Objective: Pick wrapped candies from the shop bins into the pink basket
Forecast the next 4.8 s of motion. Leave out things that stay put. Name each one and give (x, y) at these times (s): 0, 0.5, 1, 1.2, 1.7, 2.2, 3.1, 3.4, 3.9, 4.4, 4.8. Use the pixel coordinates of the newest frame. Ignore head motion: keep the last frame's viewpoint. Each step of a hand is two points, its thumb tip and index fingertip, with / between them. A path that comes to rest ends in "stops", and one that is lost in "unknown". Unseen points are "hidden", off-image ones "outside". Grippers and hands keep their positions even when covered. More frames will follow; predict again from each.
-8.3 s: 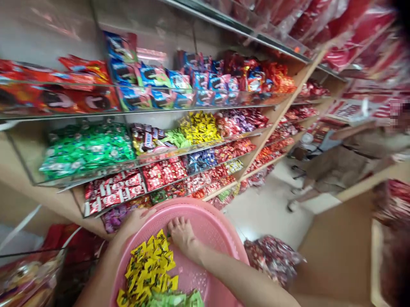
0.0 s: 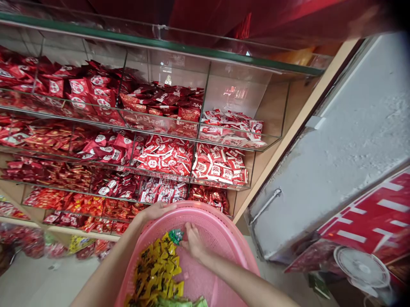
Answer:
pink plastic basket: (191, 266) (190, 264) (184, 257) (187, 258) (193, 253) (201, 251) (197, 262) (195, 261) (199, 259) (214, 256) (227, 259)
dark green wrapped candy: (176, 236) (174, 236) (170, 233) (172, 233) (175, 235) (175, 236) (173, 237) (174, 237) (177, 237) (192, 244) (198, 242)
red and white candy packet: hidden hidden hidden hidden hidden hidden (226, 178) (189, 228) (188, 234) (208, 240) (214, 238)
left hand: (176, 208)/(174, 216) (177, 208)/(175, 217) (169, 203)/(167, 215) (173, 201)/(170, 213) (176, 203)/(164, 215) (184, 199)/(175, 208) (183, 199)/(175, 207) (184, 200)/(176, 207) (186, 201)/(178, 208) (198, 205)/(189, 213) (202, 203)/(192, 213)
right hand: (182, 245)/(182, 232) (181, 243)/(181, 235) (224, 223)/(223, 211) (226, 222)/(222, 211) (227, 213)/(222, 205) (234, 189)/(233, 191) (221, 176)/(228, 178) (192, 233)/(192, 226) (194, 235)/(191, 231) (219, 205)/(217, 204) (248, 175)/(248, 177)

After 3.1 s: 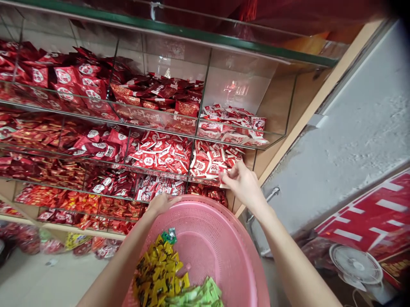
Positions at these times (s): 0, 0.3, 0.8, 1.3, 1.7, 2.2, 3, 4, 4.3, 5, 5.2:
pink plastic basket: (194, 263) (192, 262) (195, 260) (211, 256) (224, 259) (224, 263) (220, 260) (213, 263) (213, 262) (210, 259) (210, 257)
dark green wrapped candy: (169, 236) (170, 236) (173, 237) (189, 244) (195, 242) (194, 244) (191, 238) (185, 240) stops
red and white candy packet: (225, 177) (186, 227) (185, 234) (206, 239) (212, 238) (211, 238) (204, 234) (198, 234) (198, 233) (194, 236) (194, 234)
red and white candy packet: hidden hidden hidden hidden (243, 175) (246, 174) (215, 232) (214, 234) (214, 233) (207, 237) (209, 236)
red and white candy packet: hidden hidden hidden hidden hidden hidden (251, 175) (205, 261) (204, 256) (203, 231) (198, 229)
left hand: (180, 198)/(172, 206) (181, 199)/(172, 206) (183, 199)/(175, 207) (196, 203)/(186, 212) (200, 202)/(189, 212) (199, 204)/(190, 213) (196, 200)/(187, 210) (195, 201)/(185, 208) stops
right hand: (220, 175)/(227, 177) (189, 233)/(189, 225) (191, 235)/(188, 230) (217, 204)/(215, 203) (248, 174)/(248, 175) (248, 176)/(246, 174) (256, 183)/(251, 183) (202, 263)/(208, 249) (206, 268)/(206, 250) (207, 239)/(202, 228) (202, 227)/(198, 227)

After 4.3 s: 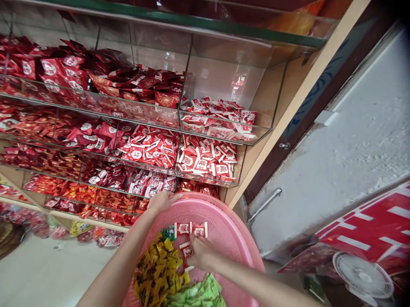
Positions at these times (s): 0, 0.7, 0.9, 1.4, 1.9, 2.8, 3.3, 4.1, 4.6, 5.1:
red and white candy packet: (199, 229) (191, 233) (193, 232) (199, 231) stops
red and white candy packet: (187, 252) (188, 227) (184, 224) stops
red and white candy packet: hidden hidden hidden hidden (221, 167) (219, 167) (221, 160) (198, 223) (196, 222) (199, 222)
right hand: (187, 262)/(190, 245) (190, 234)/(188, 224) (187, 223)/(185, 222) (216, 173)/(211, 170) (221, 174)/(218, 166) (219, 175)/(216, 165) (219, 167)/(218, 158) (202, 224)/(199, 224) (196, 217)/(195, 213) (202, 168)/(210, 177)

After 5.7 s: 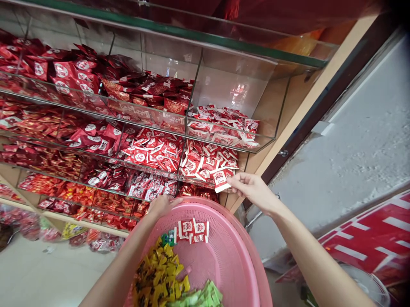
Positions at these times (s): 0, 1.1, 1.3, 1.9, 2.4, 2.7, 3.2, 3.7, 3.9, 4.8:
red and white candy packet: (222, 179) (183, 248) (185, 249) (185, 249) (185, 248) (183, 248) (184, 248) (185, 249) (185, 249) (182, 254)
red and white candy packet: hidden hidden hidden (208, 158) (196, 219) (186, 236) (184, 235) (187, 237) (187, 237) (184, 241)
right hand: (227, 179)/(233, 187) (187, 257)/(187, 242) (190, 217)/(192, 214) (208, 167)/(208, 159) (198, 225)/(198, 220) (187, 250)/(186, 240) (184, 245)/(184, 232) (201, 166)/(204, 167) (197, 164)/(201, 168) (203, 164)/(207, 168)

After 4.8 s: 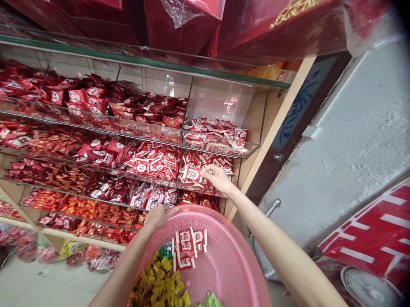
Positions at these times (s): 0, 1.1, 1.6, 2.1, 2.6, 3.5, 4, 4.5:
pink plastic basket: (193, 269) (192, 275) (187, 264) (186, 263) (187, 264) (219, 291) (212, 298) (194, 287)
dark green wrapped candy: (166, 251) (165, 251) (162, 252) (159, 252) (158, 253) (185, 282) (180, 284) (166, 277)
red and white candy packet: (199, 236) hidden (196, 236) (194, 236) (193, 236) (216, 250) (213, 255) (202, 253)
red and white candy packet: (184, 262) (184, 262) (181, 262) (179, 261) (177, 262) (208, 286) (203, 290) (187, 285)
red and white candy packet: (186, 248) (185, 250) (181, 248) (179, 248) (178, 248) (204, 270) (200, 274) (186, 268)
red and white candy packet: (193, 175) (188, 234) (185, 235) (183, 234) (182, 235) (204, 253) (202, 257) (189, 254)
red and white candy packet: hidden hidden hidden hidden (207, 158) (223, 261) (215, 276) (205, 270)
left hand: (179, 208)/(169, 217) (177, 209)/(168, 218) (172, 208)/(163, 218) (169, 209)/(161, 219) (167, 210)/(160, 217) (185, 228)/(175, 244) (183, 230)/(174, 243) (173, 226)/(164, 237)
right hand: (199, 171)/(204, 175) (197, 228)/(197, 229) (199, 177)/(198, 179) (194, 158)/(193, 160) (202, 152)/(200, 155) (232, 263)/(226, 266) (227, 282)/(216, 274) (214, 276)/(205, 269)

